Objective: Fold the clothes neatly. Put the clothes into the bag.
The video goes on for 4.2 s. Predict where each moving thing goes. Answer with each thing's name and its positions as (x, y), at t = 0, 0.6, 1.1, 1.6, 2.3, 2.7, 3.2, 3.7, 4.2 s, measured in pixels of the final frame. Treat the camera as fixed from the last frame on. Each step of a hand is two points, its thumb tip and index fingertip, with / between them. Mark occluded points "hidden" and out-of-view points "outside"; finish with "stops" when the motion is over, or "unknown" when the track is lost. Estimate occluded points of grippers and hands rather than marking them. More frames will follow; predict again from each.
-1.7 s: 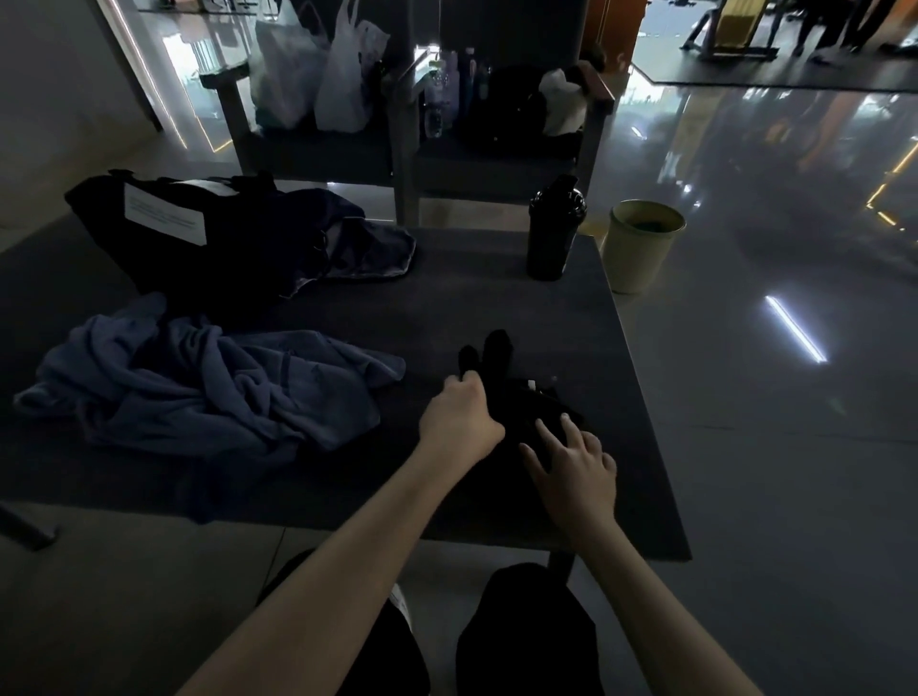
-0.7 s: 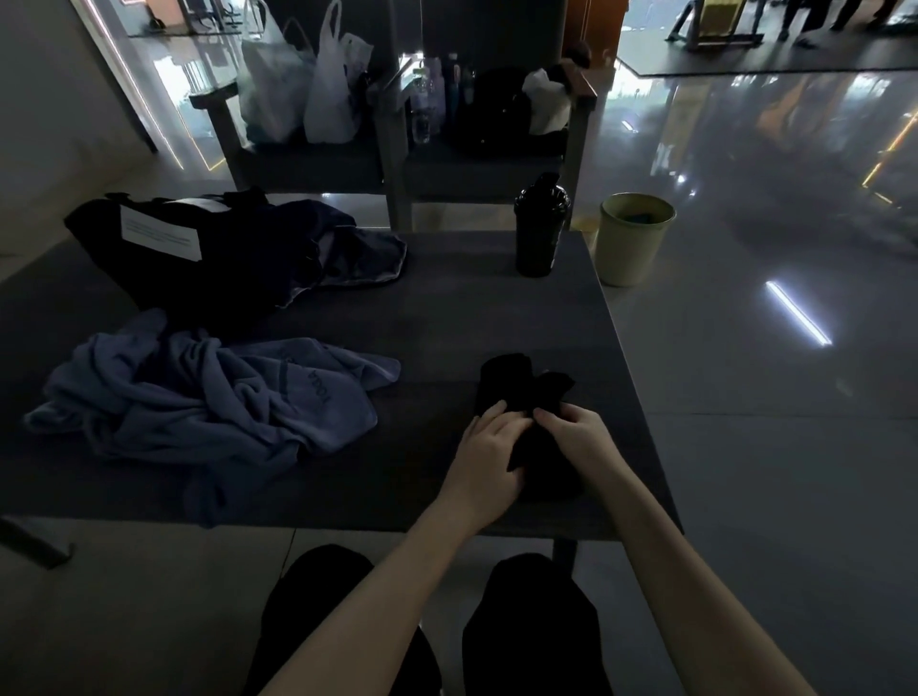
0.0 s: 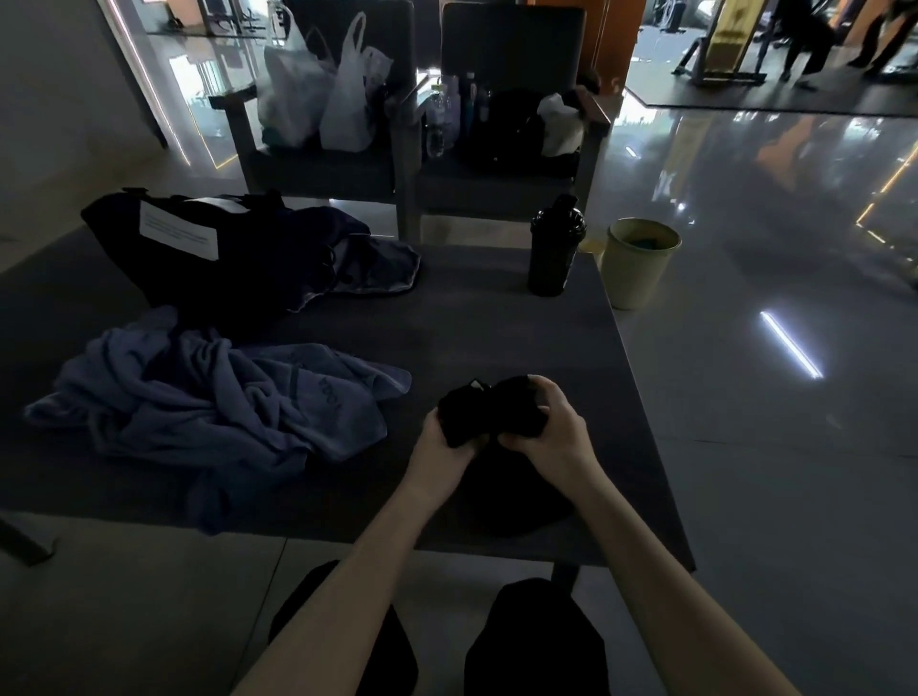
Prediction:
black garment: (502, 438) (443, 358) (400, 231) (269, 159) (243, 192) (214, 168) (166, 159) (186, 192) hidden
navy bag with white labels: (241, 258) (241, 258) (241, 258) (241, 258) (250, 248) (241, 230) (243, 218) (241, 215) (240, 228)
left hand: (495, 437)/(473, 415) (433, 358)/(407, 322) (361, 247)/(338, 238) (177, 176)/(190, 182) (198, 215)/(214, 206) (216, 154)/(215, 159) (215, 120)/(217, 129) (210, 99)/(213, 110) (169, 128)/(185, 145)
right hand: (503, 438)/(523, 378) (444, 363)/(446, 338) (408, 235)/(413, 209) (283, 167)/(280, 145) (259, 195)/(262, 183) (255, 171)/(240, 154) (200, 171)/(186, 155) (206, 205)/(205, 196) (198, 197)/(200, 178)

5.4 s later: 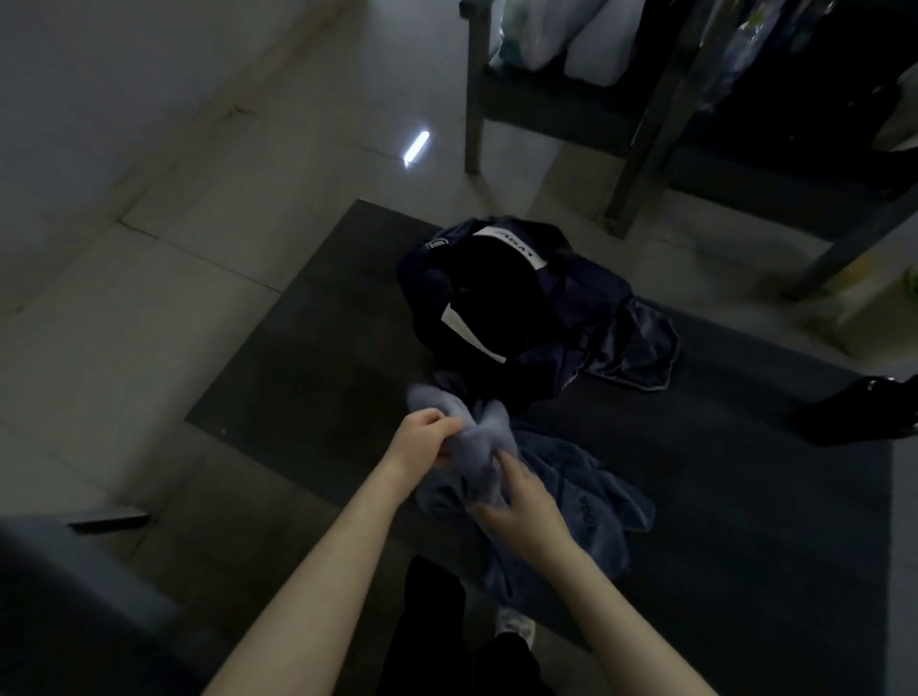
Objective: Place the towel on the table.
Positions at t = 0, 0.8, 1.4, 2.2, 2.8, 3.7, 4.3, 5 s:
blue yoga fitness towel: (485, 466) (686, 511) (682, 520) (680, 532) (716, 611) (707, 629) (695, 614) (727, 621)
left hand: (459, 424)/(454, 438) (552, 462)/(557, 455) (620, 532)/(625, 501) (615, 550)/(607, 510) (671, 601)/(642, 582) (670, 550)/(661, 546) (698, 536)/(689, 508) (720, 518)/(735, 509)
right hand: (468, 498)/(490, 450) (755, 452)/(747, 452) (669, 567)/(689, 537) (686, 592)/(693, 562) (699, 649)/(716, 630) (811, 647)/(818, 651) (755, 580)/(760, 580) (884, 612)/(869, 602)

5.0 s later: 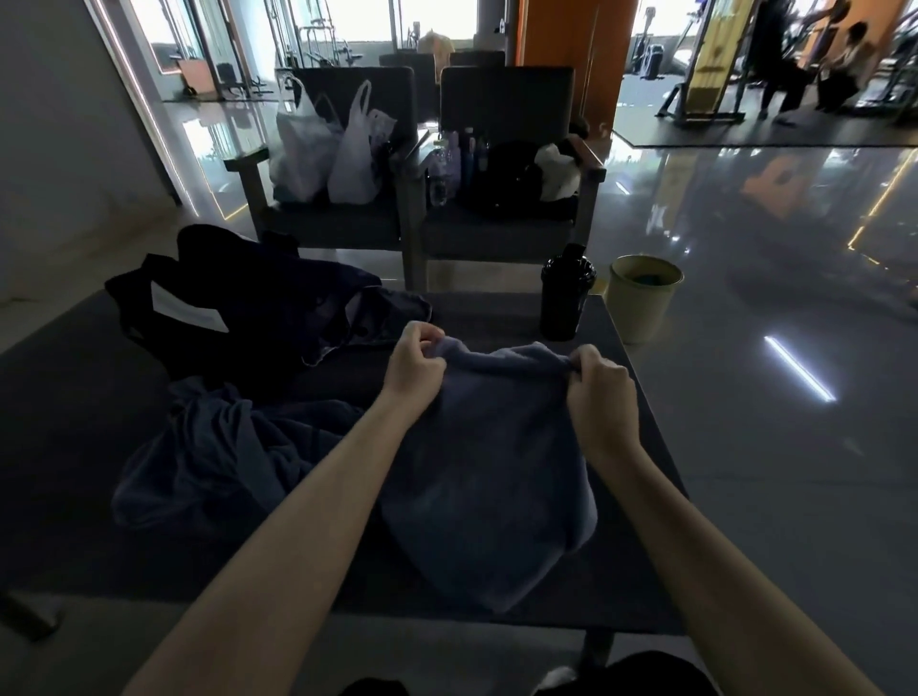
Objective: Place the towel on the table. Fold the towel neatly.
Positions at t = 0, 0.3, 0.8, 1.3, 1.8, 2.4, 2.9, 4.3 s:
blue yoga fitness towel: (491, 466) (485, 478) (504, 495) (507, 475) (511, 500) (514, 482) (510, 461) (505, 447)
left hand: (437, 355)/(441, 337) (415, 432)/(426, 427) (465, 411)/(454, 382) (440, 436)/(428, 427) (488, 417)/(458, 403) (460, 387)/(445, 393) (441, 376)/(426, 344) (475, 394)/(469, 400)
right hand: (584, 362)/(575, 365) (553, 457)/(545, 450) (563, 451)/(572, 449) (565, 450)/(562, 440) (536, 449)/(575, 466) (601, 380)/(588, 381) (540, 380)/(545, 365) (529, 400)/(540, 409)

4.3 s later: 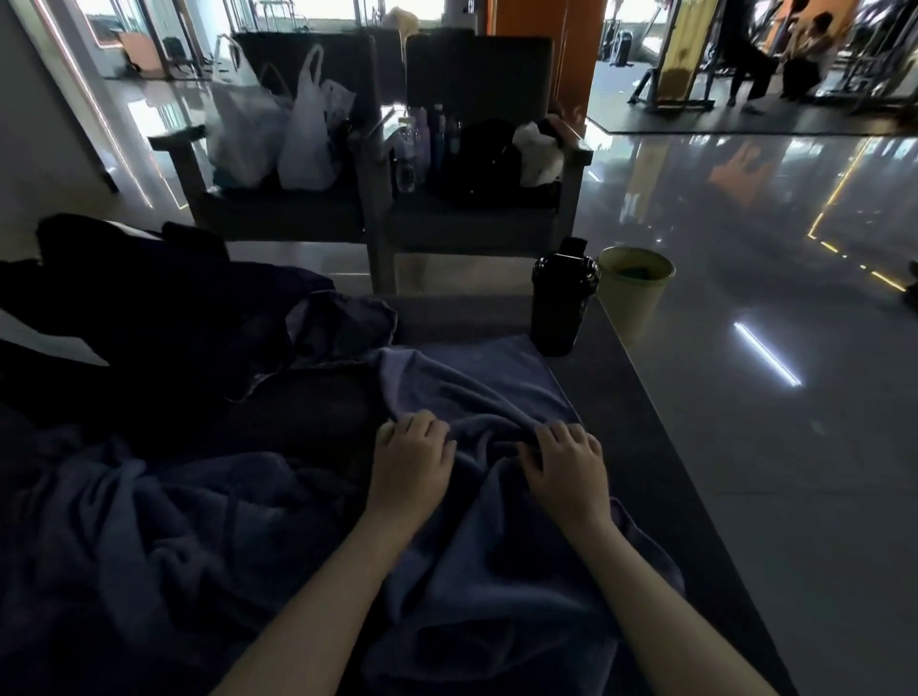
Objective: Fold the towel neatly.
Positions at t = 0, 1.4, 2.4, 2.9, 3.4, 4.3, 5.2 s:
blue yoga fitness towel: (495, 509) (526, 676) outside outside outside (511, 581) (493, 566)
left hand: (452, 441)/(445, 445) outside outside outside outside (360, 505)/(363, 508) (292, 547)/(265, 496)
right hand: (524, 446)/(537, 453) outside outside outside outside (658, 499)/(649, 481) (534, 585)/(547, 524)

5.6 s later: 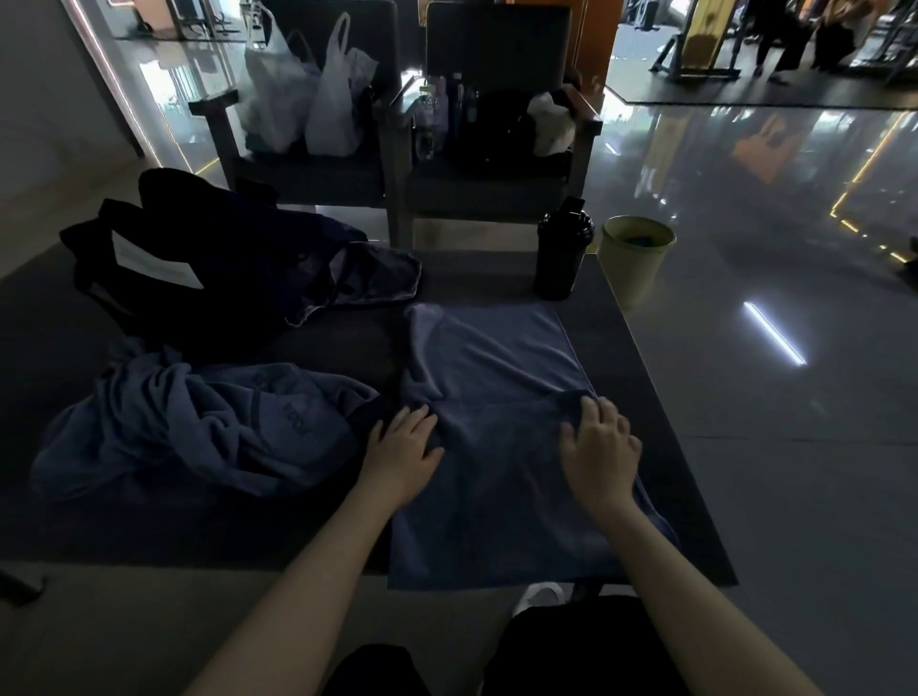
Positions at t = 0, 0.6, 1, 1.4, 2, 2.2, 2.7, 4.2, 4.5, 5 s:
blue yoga fitness towel: (505, 442) (507, 445) (501, 444) (495, 450) (494, 437) (501, 454) (510, 473) (521, 502) (515, 489) (508, 470)
left hand: (441, 440)/(434, 405) (422, 422)/(407, 403) (434, 405)/(422, 379) (420, 339)/(414, 336) (435, 311)/(432, 311) (451, 362)/(444, 351) (443, 411)/(435, 411) (433, 492)/(408, 513) (439, 470)/(432, 438) (447, 447)/(422, 407)
right hand: (566, 423)/(590, 397) (611, 414)/(619, 411) (549, 399)/(555, 374) (536, 390)/(550, 362) (537, 390)/(548, 362) (536, 391)/(551, 363) (577, 391)/(578, 356) (619, 503)/(655, 537) (591, 483)/(605, 462) (561, 464)/(579, 421)

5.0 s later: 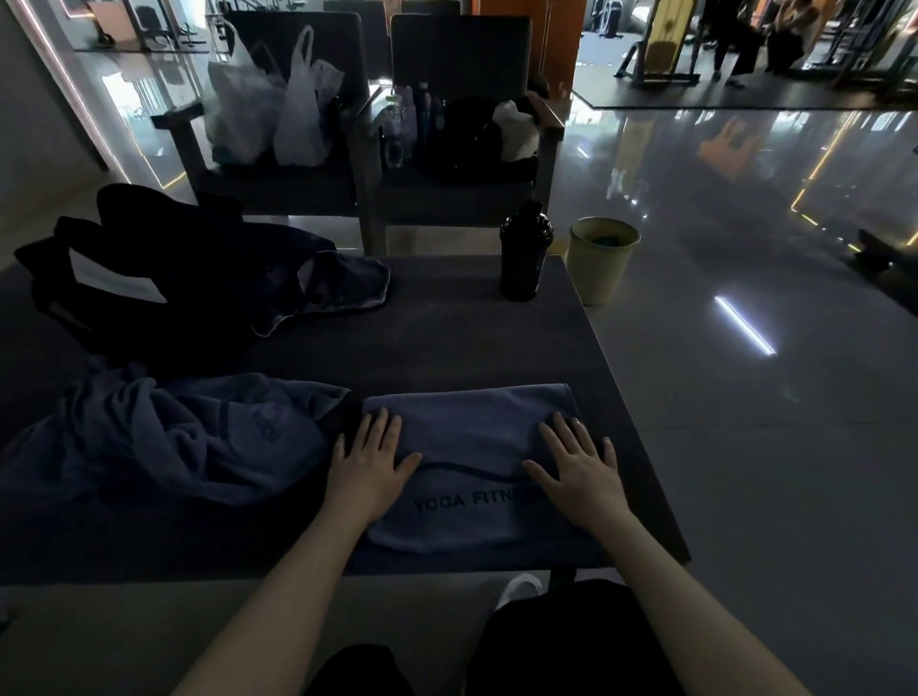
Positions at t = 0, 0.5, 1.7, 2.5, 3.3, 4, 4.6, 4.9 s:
blue yoga fitness towel: (476, 466) (485, 467) (482, 498) (483, 505) (474, 439) (467, 452) (466, 469) (468, 443)
left hand: (416, 448)/(392, 410) (389, 400)/(383, 372) (342, 489)/(367, 484) (454, 510)/(447, 462) (450, 445)/(430, 408) (415, 491)/(425, 477) (376, 538)/(419, 494) (426, 493)/(435, 467)
right hand: (526, 458)/(544, 416) (561, 409)/(557, 370) (606, 502)/(601, 494) (499, 509)/(519, 460) (501, 445)/(525, 415) (463, 529)/(469, 493) (495, 527)/(490, 522) (501, 458)/(505, 454)

